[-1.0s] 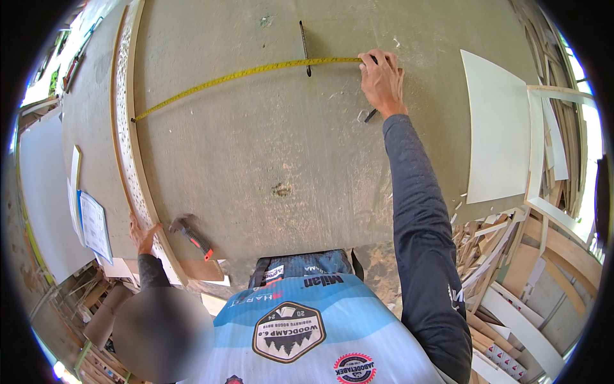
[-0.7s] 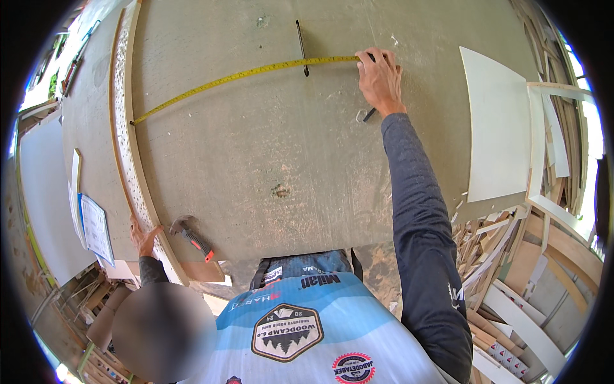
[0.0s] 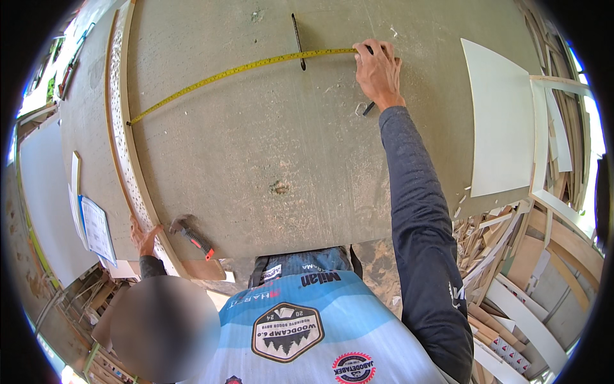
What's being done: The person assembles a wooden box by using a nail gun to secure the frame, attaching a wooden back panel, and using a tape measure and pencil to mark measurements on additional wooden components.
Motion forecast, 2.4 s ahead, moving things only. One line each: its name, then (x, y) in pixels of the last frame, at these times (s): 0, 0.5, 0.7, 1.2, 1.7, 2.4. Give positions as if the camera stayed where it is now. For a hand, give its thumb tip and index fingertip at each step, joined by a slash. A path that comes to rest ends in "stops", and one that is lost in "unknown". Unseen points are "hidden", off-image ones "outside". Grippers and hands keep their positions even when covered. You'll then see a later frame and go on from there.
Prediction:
tape measure with yellow blade: (370, 51) (370, 51) (369, 51) (371, 47) (322, 116) (134, 233)
left hand: (158, 228)/(131, 216) (158, 228)/(132, 215) (159, 229)/(132, 216) (162, 225)/(135, 212) (172, 215)/(138, 209) (177, 208)/(143, 201)
right hand: (359, 57)/(356, 49) (359, 57)/(356, 48) (358, 58)/(355, 49) (361, 56)/(358, 44) (309, 117)/(318, 107) (140, 237)/(131, 230)

